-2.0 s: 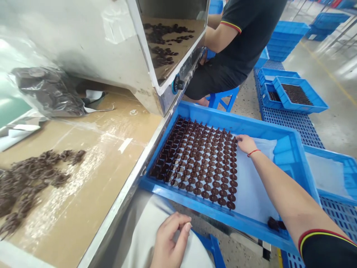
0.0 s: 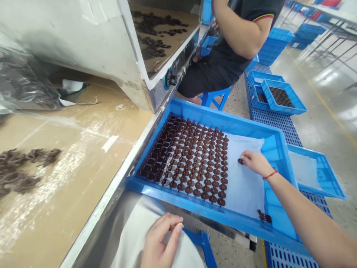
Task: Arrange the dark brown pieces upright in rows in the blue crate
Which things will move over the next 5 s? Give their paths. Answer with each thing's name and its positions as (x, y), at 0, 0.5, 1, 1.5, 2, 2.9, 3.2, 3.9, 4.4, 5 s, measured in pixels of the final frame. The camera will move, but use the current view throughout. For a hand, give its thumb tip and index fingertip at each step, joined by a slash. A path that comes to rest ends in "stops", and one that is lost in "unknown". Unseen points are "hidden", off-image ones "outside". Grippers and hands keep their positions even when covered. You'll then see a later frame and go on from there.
dark brown round piece with stem: (241, 161) (228, 137) (225, 135) (226, 136) (226, 136) (230, 137) stops
dark brown round piece with stem: hidden hidden hidden hidden hidden (262, 216) (250, 202) (238, 193) (230, 202) (231, 205)
right hand: (238, 157)/(242, 159) (228, 135)/(230, 135) (227, 133)/(229, 131) (228, 135)/(230, 134) (228, 135)/(229, 134) (255, 211)/(257, 208) (247, 199)/(244, 191) (234, 189)/(237, 192) (226, 200)/(231, 204) (225, 202)/(230, 206)

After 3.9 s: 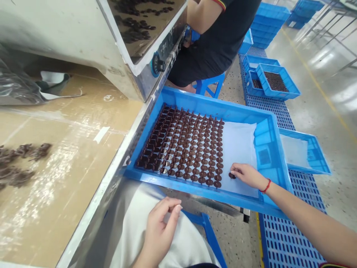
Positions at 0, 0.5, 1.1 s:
dark brown round piece with stem: (232, 176) (225, 184) (225, 187)
right hand: (229, 173)/(231, 175) (221, 183)/(225, 185) (220, 184)/(225, 187)

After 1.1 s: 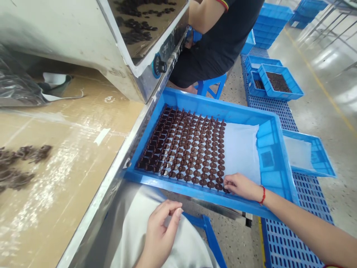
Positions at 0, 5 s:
dark brown round piece with stem: (226, 189) (225, 204)
left hand: (179, 209)/(183, 209) (174, 219)/(177, 217)
right hand: (221, 186)/(226, 190) (223, 132)/(226, 127)

